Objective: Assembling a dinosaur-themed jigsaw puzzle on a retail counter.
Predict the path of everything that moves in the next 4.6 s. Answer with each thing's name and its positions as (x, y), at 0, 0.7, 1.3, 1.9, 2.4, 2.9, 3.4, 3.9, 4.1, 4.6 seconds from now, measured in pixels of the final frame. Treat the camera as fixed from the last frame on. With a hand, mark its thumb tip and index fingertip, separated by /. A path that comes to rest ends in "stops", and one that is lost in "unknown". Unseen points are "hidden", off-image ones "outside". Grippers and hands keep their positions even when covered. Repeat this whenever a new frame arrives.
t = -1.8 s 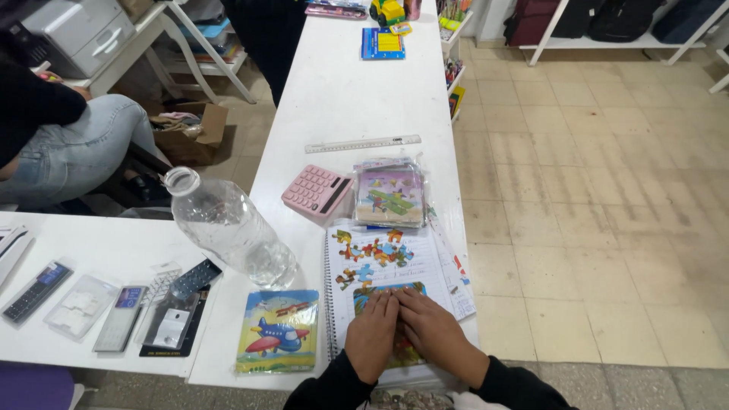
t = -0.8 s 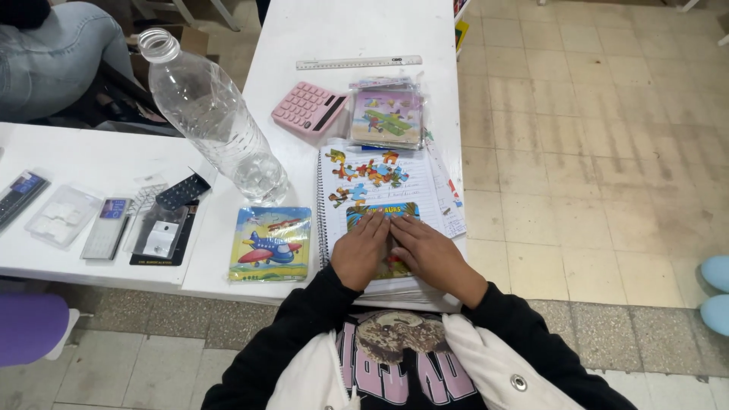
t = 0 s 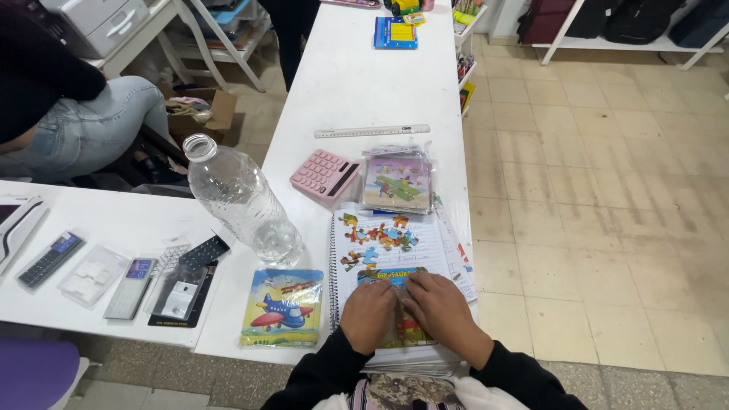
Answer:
left hand: (388, 301)/(390, 294) (390, 299)/(389, 291) (392, 303)/(391, 292) (394, 290)/(391, 278) (392, 284)/(385, 283) (395, 290)/(387, 282) (395, 290)/(391, 281) (384, 304)/(393, 281) (367, 302)/(372, 280) (355, 289)/(356, 274)
right hand: (406, 301)/(408, 283) (405, 300)/(407, 281) (404, 301)/(406, 281) (407, 300)/(401, 276) (393, 301)/(398, 295) (411, 294)/(404, 284) (405, 302)/(400, 284) (424, 300)/(411, 282) (418, 297)/(402, 279) (373, 263)/(380, 239)

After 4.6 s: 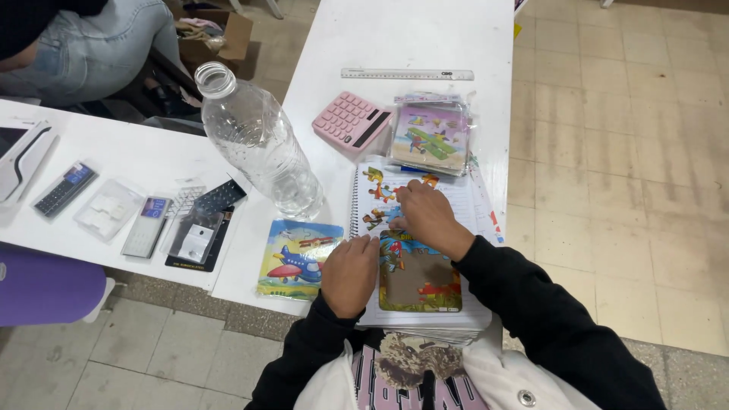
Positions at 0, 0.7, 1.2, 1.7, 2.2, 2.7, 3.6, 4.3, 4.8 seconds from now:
light blue jigsaw piece: (393, 213) (411, 232) (414, 253) (426, 257) (435, 257) (421, 263) (395, 214) (388, 217) (388, 217)
left hand: (373, 254)/(374, 238) (389, 252)/(386, 236) (404, 264)/(407, 245) (404, 266)/(414, 251) (397, 257)/(400, 245) (413, 276)/(419, 262) (389, 219)/(389, 204) (384, 212)/(382, 201) (386, 218)/(389, 204)
right hand: (393, 227)/(402, 202) (415, 225)/(410, 215) (442, 256)/(431, 241) (443, 261)/(433, 250) (451, 262)/(443, 247) (436, 270)/(428, 257) (443, 230)/(438, 218) (415, 212)/(425, 196) (409, 217)/(421, 201)

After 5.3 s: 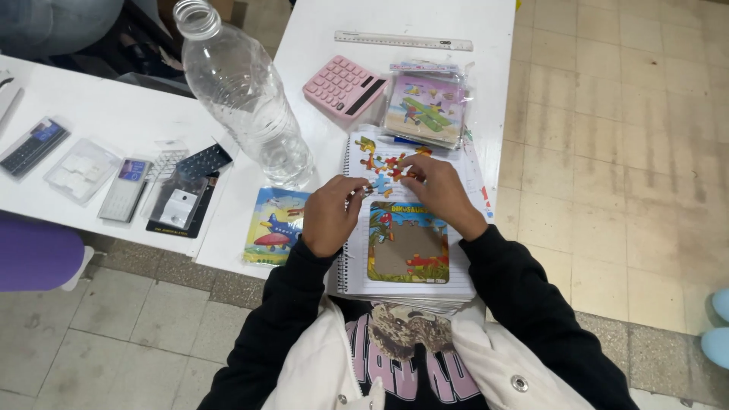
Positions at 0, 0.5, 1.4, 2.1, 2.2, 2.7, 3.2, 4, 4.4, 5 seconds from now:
orange and red jigsaw piece: (395, 167) (406, 225) (430, 246) (426, 251) (429, 248) (450, 224) (432, 242) (424, 240) (396, 186) (389, 178)
left hand: (360, 190)/(364, 181) (399, 228)/(400, 218) (412, 247)/(415, 233) (415, 277)/(416, 244) (415, 276)/(416, 238) (410, 242)/(410, 224) (425, 248)/(427, 229) (415, 240)/(415, 224) (391, 197)/(393, 178) (395, 200)/(395, 184)
right hand: (403, 183)/(403, 167) (420, 226)/(407, 213) (444, 240)/(437, 232) (440, 247)/(433, 235) (442, 245)/(435, 235) (463, 229)/(459, 217) (443, 239)/(436, 230) (440, 239)/(432, 240) (441, 190)/(439, 183) (433, 192)/(440, 180)

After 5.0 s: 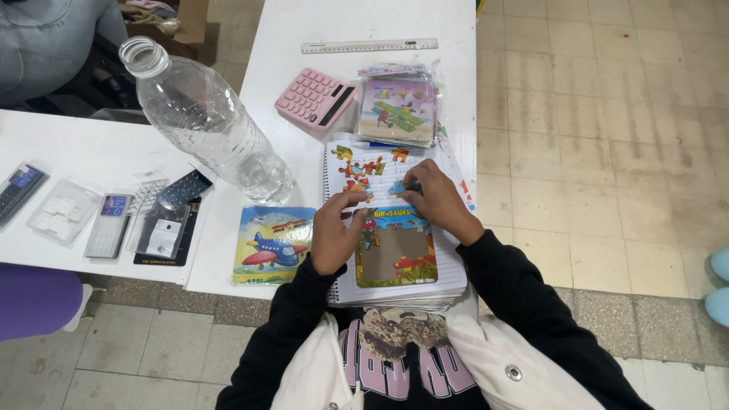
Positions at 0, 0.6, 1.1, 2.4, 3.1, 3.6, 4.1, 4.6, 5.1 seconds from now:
blue jigsaw piece with orange marking: (399, 188) (392, 193) (394, 202) (385, 226) (425, 241) (421, 235) stops
left hand: (365, 210)/(364, 195) (388, 227)/(388, 213) (387, 225)/(387, 213) (380, 225)/(381, 220) (412, 247)/(417, 239) (416, 236)/(417, 229) (411, 241)/(413, 233) (404, 249)/(413, 239) (408, 252)/(409, 235)
right hand: (404, 197)/(409, 186) (402, 196)/(405, 184) (401, 199)/(406, 191) (395, 223)/(393, 220) (436, 255)/(433, 241) (428, 251)/(427, 237) (428, 243)/(429, 232) (429, 240)/(428, 232) (430, 247)/(427, 238)

